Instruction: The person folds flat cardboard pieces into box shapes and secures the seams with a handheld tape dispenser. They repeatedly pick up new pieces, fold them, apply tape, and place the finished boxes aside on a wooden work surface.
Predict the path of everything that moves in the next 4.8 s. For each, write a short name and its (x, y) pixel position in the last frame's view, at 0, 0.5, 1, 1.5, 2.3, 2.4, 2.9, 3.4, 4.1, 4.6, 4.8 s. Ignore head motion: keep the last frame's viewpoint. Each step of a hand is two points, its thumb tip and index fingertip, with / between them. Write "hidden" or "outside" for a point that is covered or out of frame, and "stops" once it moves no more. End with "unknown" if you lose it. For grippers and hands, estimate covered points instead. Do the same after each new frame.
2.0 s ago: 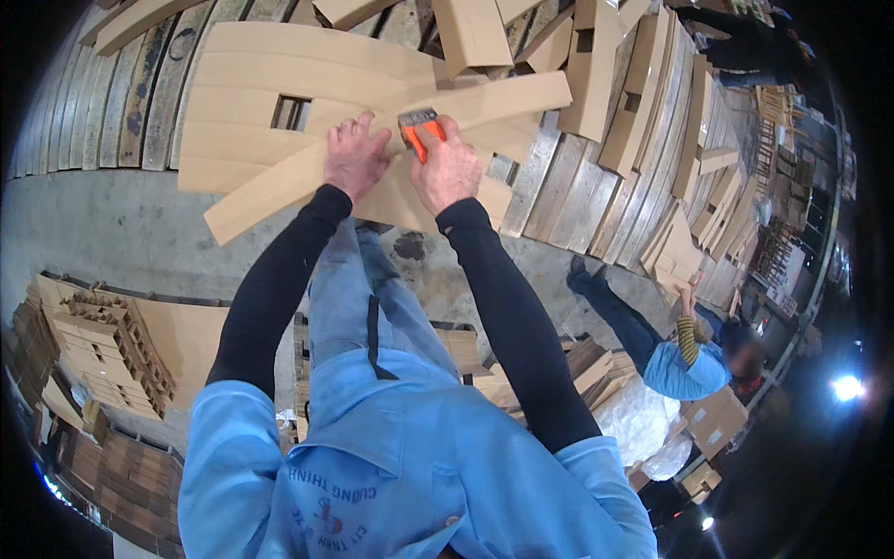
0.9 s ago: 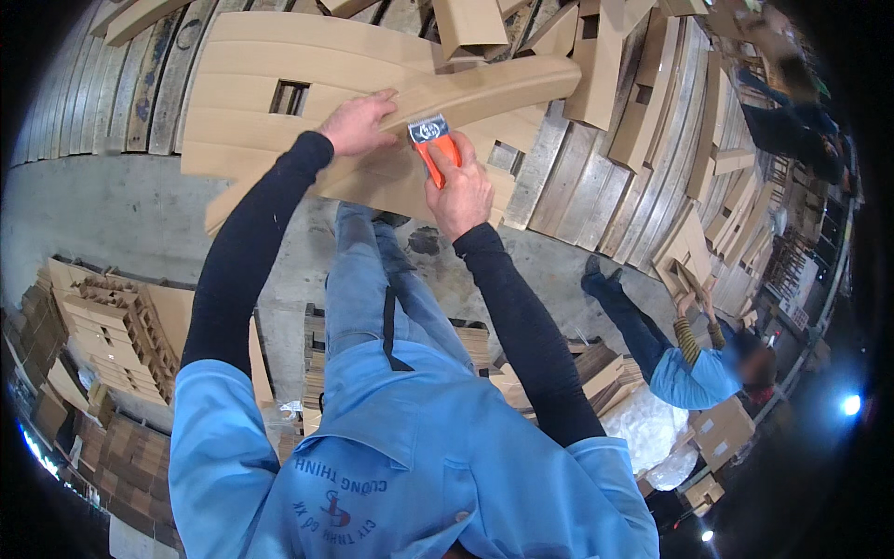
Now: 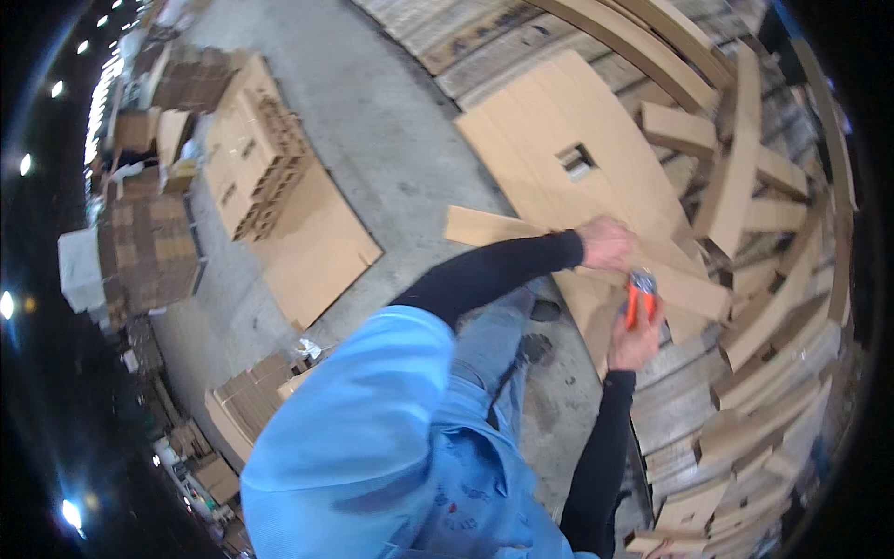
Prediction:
orange tape dispenser: (641, 296) (624, 321) (635, 295) (626, 290) (636, 322) (633, 336) (619, 389) (649, 416) (642, 423) (650, 428) (649, 433)
long folded cardboard sleeve: (594, 254) (596, 250) (603, 230) (608, 227) (622, 223) (623, 222) (605, 225) outside outside stops
creased cardboard piece with cutouts: (601, 196) (601, 196) (601, 196) (601, 196) (601, 196) (601, 196) (601, 196) (601, 196) (604, 228) (649, 299) (657, 316)
left hand: (618, 281)/(623, 258) (598, 264)/(612, 236) (598, 259)/(614, 231) (606, 247)/(616, 226) (626, 249)/(638, 216) (628, 247)/(646, 217) (601, 242)/(628, 220) (554, 60)/(563, 37) (564, 153)/(551, 140) (641, 258)/(616, 237) (636, 284)/(620, 255)
right hand: (623, 314)/(639, 296) (601, 339)/(618, 314) (604, 321)/(622, 297) (595, 308)/(612, 283) (614, 280)/(615, 277) (617, 288)/(620, 283) (613, 392)/(628, 388) (640, 419)/(647, 418) (631, 425)/(638, 425) (641, 429)/(647, 431) (644, 433)/(645, 440)

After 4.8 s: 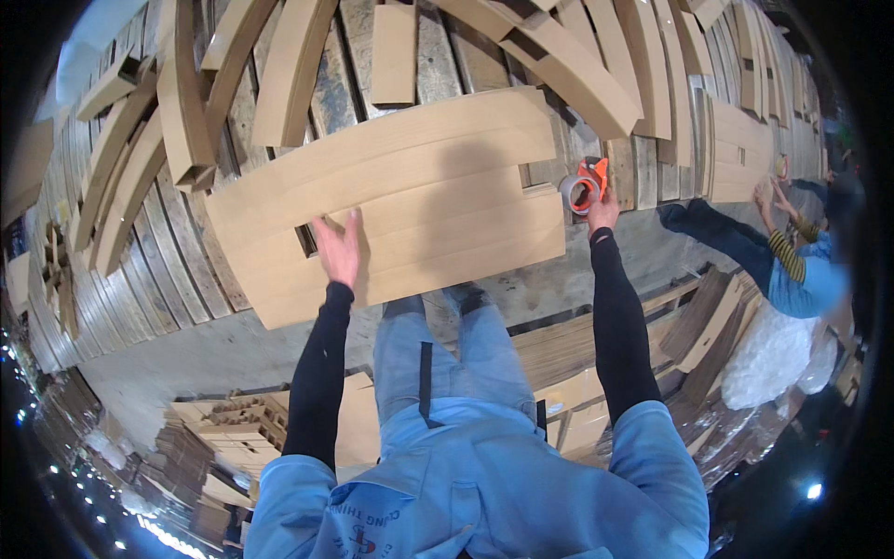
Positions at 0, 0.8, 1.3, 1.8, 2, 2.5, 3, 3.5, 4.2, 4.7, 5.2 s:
creased cardboard piece with cutouts: (391, 200) (389, 202) (398, 197) (399, 219) (383, 216) (365, 211) (357, 196) (369, 219) (376, 213) (408, 246) (426, 212)
left hand: (357, 216)/(330, 224) (360, 301)/(368, 282) (378, 287)/(375, 271) (391, 288)/(385, 274) (400, 280)/(383, 275) (412, 270)/(397, 260) (405, 259)/(395, 255) (405, 255)/(393, 251) (404, 248)/(389, 246) (430, 310)/(429, 306) (415, 247)/(402, 226)
right hand: (585, 189)/(598, 185) (545, 231)/(560, 215) (546, 218)/(554, 208) (476, 267)/(466, 246) (467, 251)/(472, 240) (475, 222)/(477, 209) (434, 171)/(403, 129) (437, 231)/(425, 225) (458, 199)/(448, 189) (462, 243)/(418, 216) (472, 214)/(453, 174)

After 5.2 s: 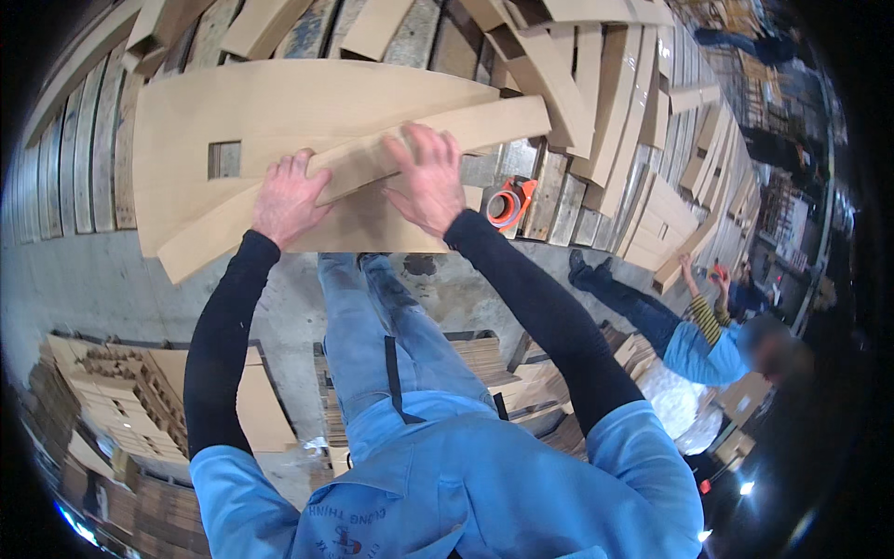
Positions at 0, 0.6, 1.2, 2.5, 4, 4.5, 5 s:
orange tape dispenser: (510, 204) (503, 206) (378, 172) (364, 176) (384, 200) (406, 211) (527, 256)
creased cardboard piece with cutouts: (358, 165) (349, 164) (349, 178) (351, 161) (353, 156) (356, 152) (199, 7)
left hand: (326, 206)/(323, 179) (335, 207)/(322, 186) (339, 214)/(336, 193) (344, 204)/(335, 165) (361, 186)/(334, 149) (371, 180)/(364, 152) (156, 39)/outside
right hand: (399, 189)/(399, 139) (503, 213)/(509, 202) (381, 208)/(375, 172) (372, 216)/(359, 181) (384, 228)/(380, 205) (412, 228)/(407, 209) (521, 265)/(524, 249)

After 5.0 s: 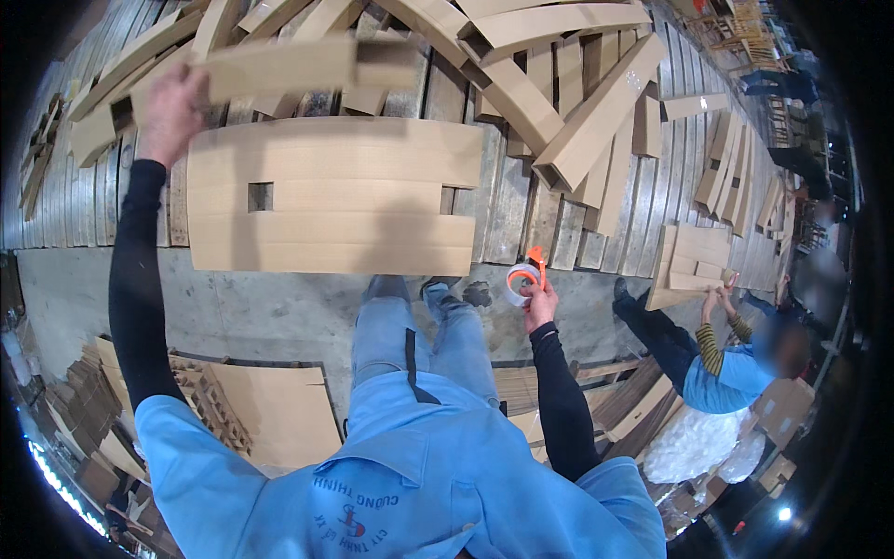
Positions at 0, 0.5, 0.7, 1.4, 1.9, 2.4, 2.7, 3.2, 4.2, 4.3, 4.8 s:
orange tape dispenser: (527, 277) (546, 251) (549, 245) (552, 236) (552, 236) (552, 236) (552, 236) (552, 236) (552, 236) (552, 236) (526, 324)
creased cardboard piece with cutouts: (230, 73) (393, 4) hidden hidden hidden hidden hidden hidden hidden hidden hidden
creased cardboard piece with cutouts: (335, 196) (331, 206) (331, 207) (384, 222) (386, 211) (386, 214) (373, 204) (382, 205) (398, 214) (393, 215) (375, 212)
left hand: (199, 110)/(199, 78) (199, 227)/(180, 228) (197, 233)/(183, 231) (243, 262)/(223, 269) (277, 265)/(257, 245) (390, 273)/(379, 268) (390, 247)/(377, 243) (387, 246)/(380, 245) (370, 268)/(356, 254) stops
right hand: (525, 287)/(530, 272) (545, 257)/(543, 253) (555, 255)/(565, 254) (520, 256)/(550, 232) (448, 258)/(444, 250) (447, 248)/(455, 239) (419, 182)/(407, 134) (428, 205)/(421, 196) (497, 260)/(520, 255) (532, 256)/(550, 261) (515, 326)/(514, 311)

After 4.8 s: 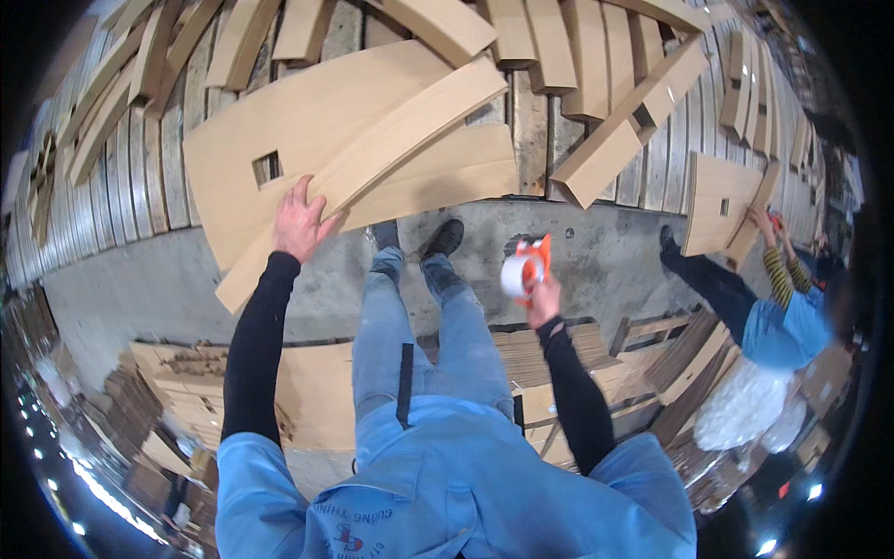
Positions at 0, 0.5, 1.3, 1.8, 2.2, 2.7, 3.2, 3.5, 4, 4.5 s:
orange tape dispenser: (527, 268) (301, 186) (325, 212) (316, 177) (372, 222) (388, 229) (373, 199) (430, 224) (519, 265) (524, 245)
creased cardboard piece with cutouts: (356, 165) (345, 184) (336, 174) (334, 163) (354, 185) (361, 166) (360, 162) (361, 152) (366, 164) outside
left hand: (336, 217)/(318, 206) (346, 211)/(332, 199) (334, 192)/(341, 157) (342, 188)/(325, 161) (355, 192)/(341, 180) (358, 197)/(352, 165) (370, 176)/(341, 151) (356, 164)/(343, 151) (364, 198)/(361, 155) (189, 68)/(169, 33)
right hand: (524, 275)/(523, 259) (340, 203)/(332, 176) (375, 239)/(361, 209) (353, 211)/(342, 184) (407, 261)/(393, 229) (414, 268)/(399, 236) (386, 225)/(384, 209) (375, 204)/(378, 198) (528, 268)/(535, 243) (513, 254)/(512, 233)

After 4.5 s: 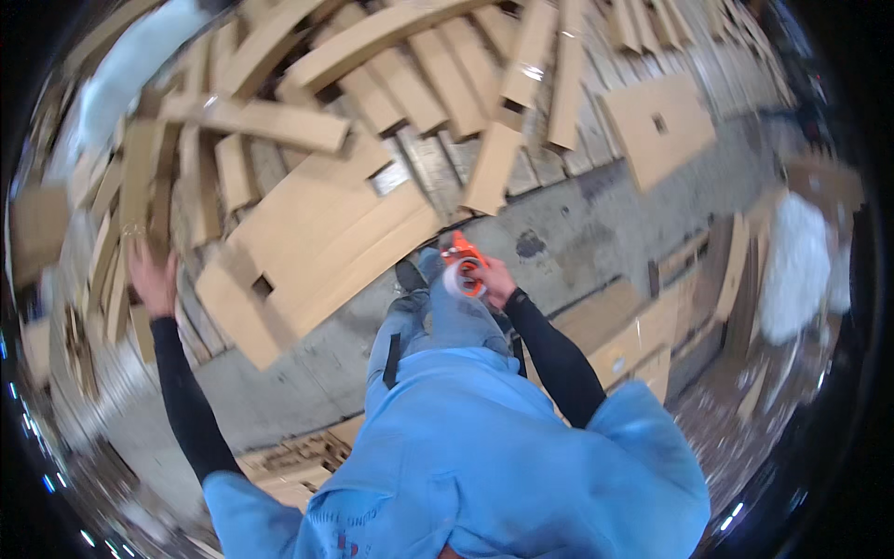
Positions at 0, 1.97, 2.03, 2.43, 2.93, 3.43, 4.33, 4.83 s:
orange tape dispenser: (464, 266) (525, 176) stops
creased cardboard piece with cutouts: (138, 179) (171, 282) stops
creased cardboard piece with cutouts: (319, 245) (363, 297) (366, 297) (364, 280) (374, 290) (385, 339) (384, 315) (374, 295)
left hand: (178, 258)/(151, 241) (364, 310)/(361, 305) (370, 308)/(368, 303) (332, 280)/(305, 260) (346, 310)/(318, 286) (339, 340)/(341, 324) (348, 329)/(342, 336) (370, 321)/(351, 310)
right hand: (467, 274)/(461, 258) (404, 287)/(390, 271) (409, 286)/(398, 274) (418, 276)/(398, 261) (416, 281)/(388, 276) (402, 317)/(393, 314) (422, 297)/(383, 280) (430, 290)/(426, 268)

